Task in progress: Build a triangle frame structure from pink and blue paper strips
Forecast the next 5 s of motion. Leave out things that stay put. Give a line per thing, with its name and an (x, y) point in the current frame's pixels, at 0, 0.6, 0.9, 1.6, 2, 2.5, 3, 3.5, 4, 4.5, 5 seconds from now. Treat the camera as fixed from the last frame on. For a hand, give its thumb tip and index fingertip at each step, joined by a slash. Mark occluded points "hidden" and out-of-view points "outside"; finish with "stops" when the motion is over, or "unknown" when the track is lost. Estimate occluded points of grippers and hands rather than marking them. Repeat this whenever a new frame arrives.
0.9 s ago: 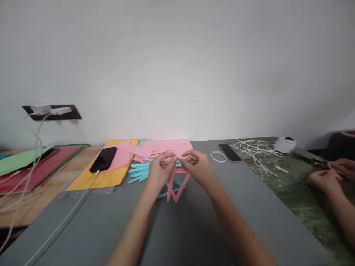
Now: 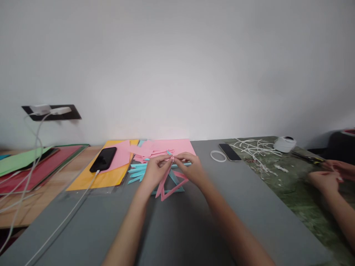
pink and blue paper triangle frame structure: (172, 179) (172, 178) (172, 179) (172, 181) (171, 181) (170, 183) (169, 184) stops
left hand: (175, 160)/(178, 158) (169, 158)/(169, 160) (174, 159)/(172, 170) (174, 161)/(170, 172) (175, 160)/(171, 163) (174, 161)/(175, 161) (174, 163)/(172, 163) stops

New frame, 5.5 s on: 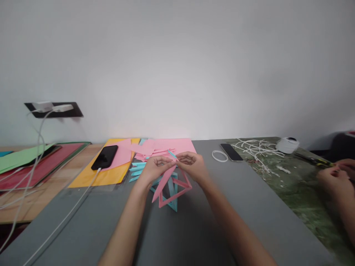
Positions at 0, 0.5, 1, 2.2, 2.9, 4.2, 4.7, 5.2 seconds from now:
pink and blue paper triangle frame structure: (171, 185) (173, 184) (173, 182) (172, 180) (174, 180) (174, 178) stops
left hand: (177, 163)/(175, 163) (176, 160)/(176, 160) (177, 163)/(175, 160) (178, 160)/(175, 158) stops
right hand: (175, 163)/(177, 158) (177, 160)/(177, 158) (177, 161)/(181, 156) (179, 159)/(179, 157) (180, 158)/(180, 156) stops

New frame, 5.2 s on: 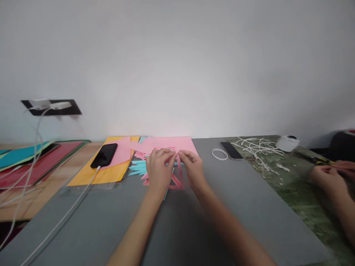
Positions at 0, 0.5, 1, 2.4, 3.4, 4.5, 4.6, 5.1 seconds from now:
pink and blue paper triangle frame structure: (172, 176) (172, 175) (171, 176) (163, 165) (165, 172) stops
left hand: (177, 155)/(177, 155) (176, 154)/(176, 155) (176, 156)/(176, 158) (160, 157)/(154, 155) (167, 156)/(168, 153) stops
right hand: (180, 154)/(179, 153) (179, 154)/(178, 154) (179, 156)/(178, 157) (181, 158)/(181, 160) (178, 159)/(178, 154) (170, 153)/(171, 150) stops

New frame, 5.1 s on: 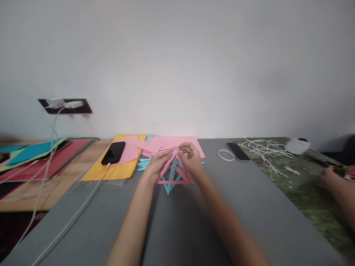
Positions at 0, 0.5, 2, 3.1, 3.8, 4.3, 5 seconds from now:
right hand: (179, 152)/(180, 148) (178, 152)/(180, 147) (177, 152)/(181, 148) (178, 153)/(182, 148) (179, 153)/(180, 151) (178, 153)/(178, 155) (177, 154)/(178, 155)

